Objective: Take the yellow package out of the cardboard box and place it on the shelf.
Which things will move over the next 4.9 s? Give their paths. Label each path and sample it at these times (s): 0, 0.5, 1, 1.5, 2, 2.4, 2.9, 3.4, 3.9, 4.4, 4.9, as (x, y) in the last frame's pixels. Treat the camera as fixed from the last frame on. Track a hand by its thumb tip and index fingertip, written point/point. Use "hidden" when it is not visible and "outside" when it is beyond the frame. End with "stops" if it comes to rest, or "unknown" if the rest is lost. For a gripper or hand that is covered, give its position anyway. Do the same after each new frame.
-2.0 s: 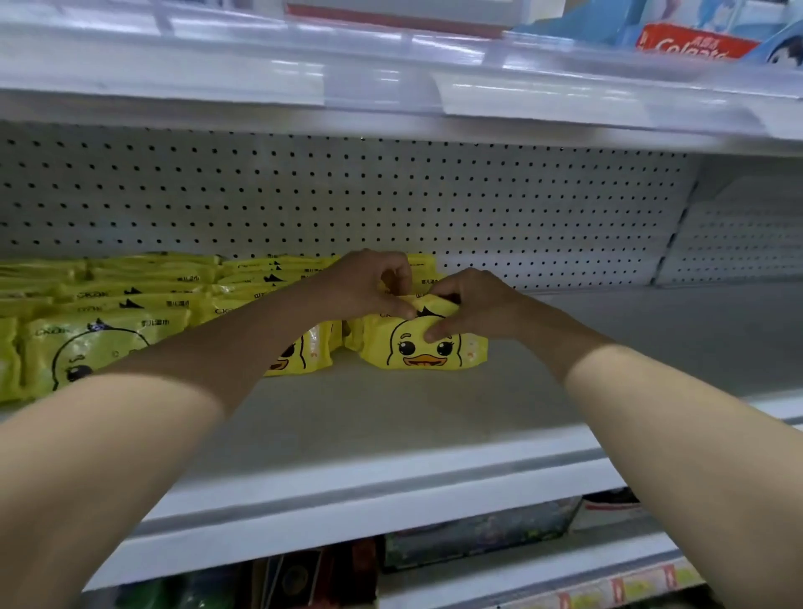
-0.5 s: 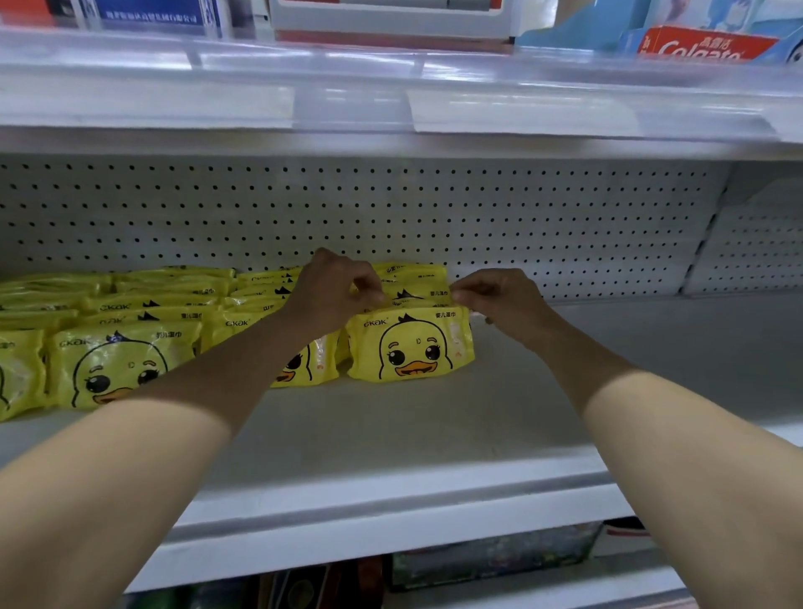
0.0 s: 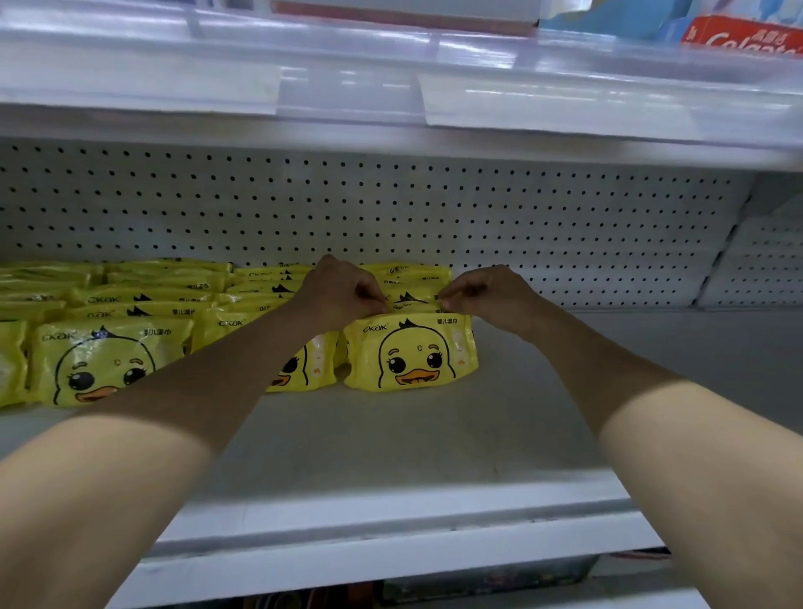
left hand: (390, 310)/(386, 305) (381, 307)/(378, 305) (377, 295)/(372, 296) (382, 289)/(365, 282) (379, 396)/(356, 348) outside unknown
right hand: (439, 303)/(439, 298) (444, 304)/(446, 306) (447, 302)/(450, 305) (446, 300)/(452, 270) (497, 418)/(479, 344) outside outside outside outside outside outside

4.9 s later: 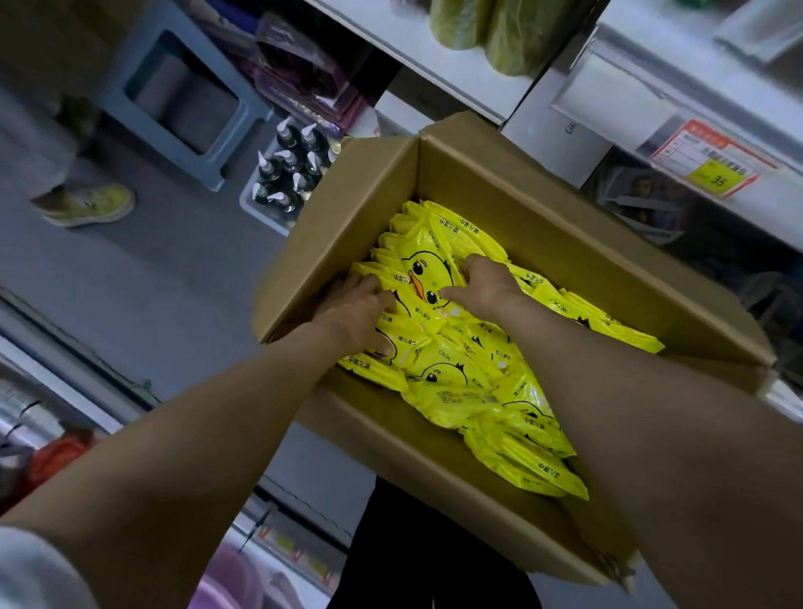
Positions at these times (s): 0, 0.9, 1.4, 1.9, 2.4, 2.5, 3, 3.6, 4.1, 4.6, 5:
yellow duck wipes pack: (394, 334) (518, 365) outside hidden hidden hidden hidden hidden hidden hidden hidden
yellow duck wipes pack: (429, 276) (656, 367) outside hidden hidden hidden hidden hidden hidden hidden hidden
left hand: (392, 351)/(394, 308) (590, 354)/(522, 294) outside unknown
right hand: (439, 291)/(462, 280) (670, 380)/(677, 348) outside unknown

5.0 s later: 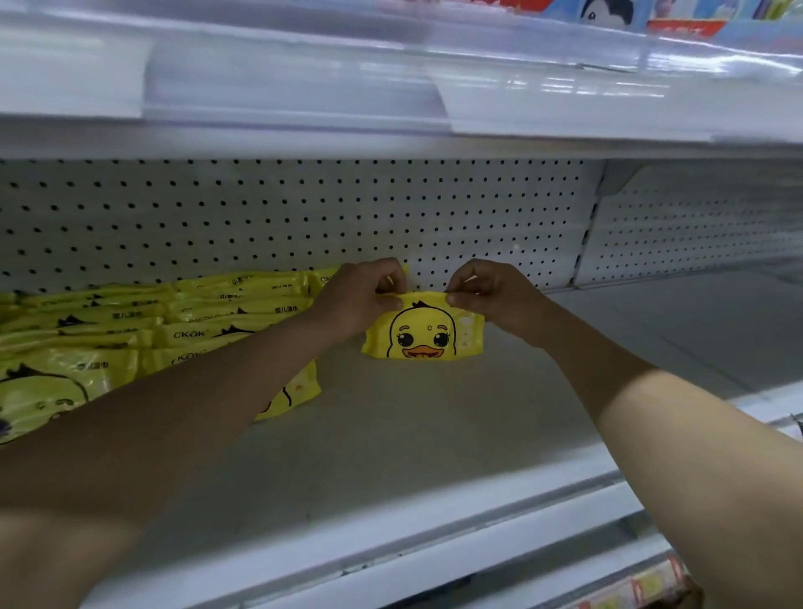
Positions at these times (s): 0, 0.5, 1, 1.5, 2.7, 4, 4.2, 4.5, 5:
yellow duck wipes pack: (424, 328) (419, 332) (419, 334) (367, 307) (376, 314) stops
left hand: (401, 306)/(403, 295) (400, 308)/(394, 299) (394, 302)/(386, 302) (345, 284)/(333, 267) (345, 387)/(327, 303) unknown
right hand: (449, 301)/(451, 296) (444, 303)/(449, 303) (443, 297)/(453, 302) (379, 316)/(390, 278) (426, 376)/(411, 293) unknown

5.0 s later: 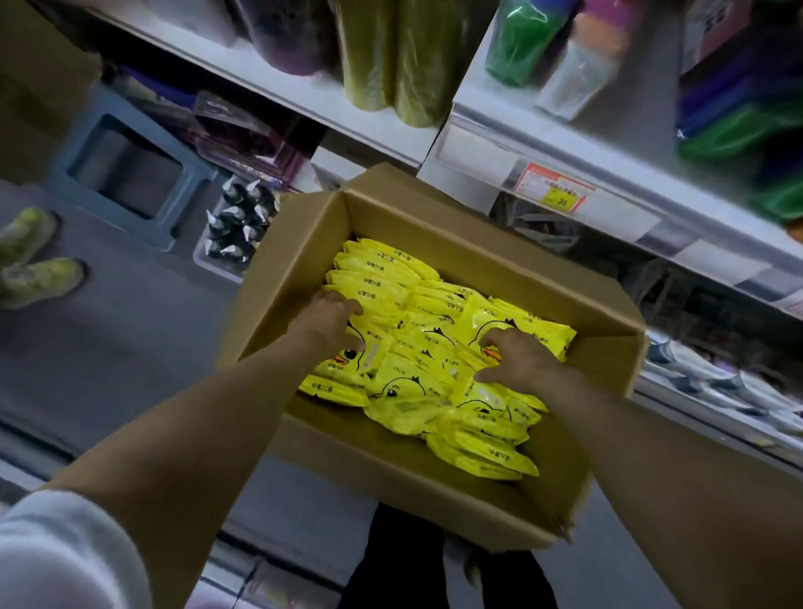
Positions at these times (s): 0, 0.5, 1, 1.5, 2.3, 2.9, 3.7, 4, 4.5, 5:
yellow duck wipes pack: (354, 352) (356, 355) (382, 332) (646, 398) hidden hidden hidden hidden hidden hidden
yellow duck wipes pack: (492, 372) (492, 386) (515, 385) outside hidden hidden hidden hidden hidden hidden
left hand: (364, 346)/(359, 309) (353, 363)/(356, 311) (370, 356)/(350, 318) (651, 459)/(599, 401) unknown
right hand: (473, 377)/(482, 342) (477, 390)/(486, 352) (521, 371)/(522, 346) outside unknown

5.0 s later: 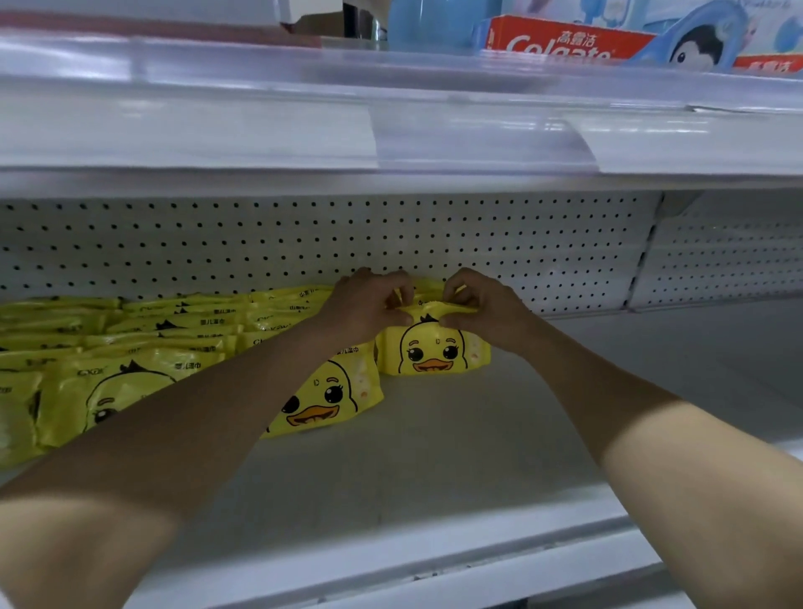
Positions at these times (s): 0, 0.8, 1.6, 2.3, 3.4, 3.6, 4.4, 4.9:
yellow duck wipes pack: (433, 342) (430, 342) (429, 341) (427, 311) stops
left hand: (417, 329)/(410, 308) (406, 318)/(401, 314) (421, 345)/(406, 279) (335, 518)/(295, 415) unknown
right hand: (441, 325)/(447, 303) (445, 313)/(447, 300) (444, 349)/(442, 280) (434, 514)/(403, 396) unknown

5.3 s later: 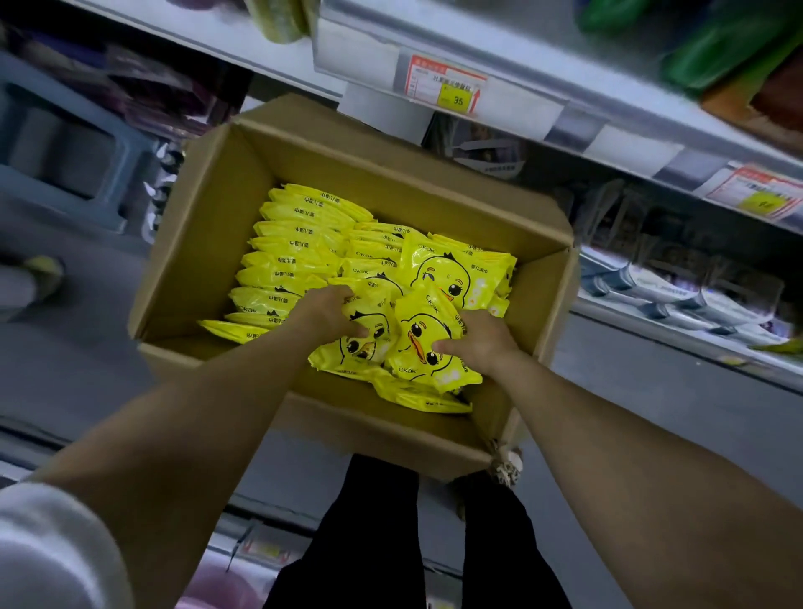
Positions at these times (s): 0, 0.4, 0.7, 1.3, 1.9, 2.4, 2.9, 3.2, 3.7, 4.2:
yellow duck wipes pack: (365, 334) (417, 323) (684, 363) hidden hidden hidden hidden hidden hidden hidden
yellow duck wipes pack: (429, 339) (513, 327) outside hidden hidden hidden hidden hidden hidden hidden
left hand: (369, 334)/(350, 296) (431, 333)/(381, 276) (722, 411)/(671, 329) unknown
right hand: (431, 342)/(450, 320) (516, 344)/(534, 334) outside unknown

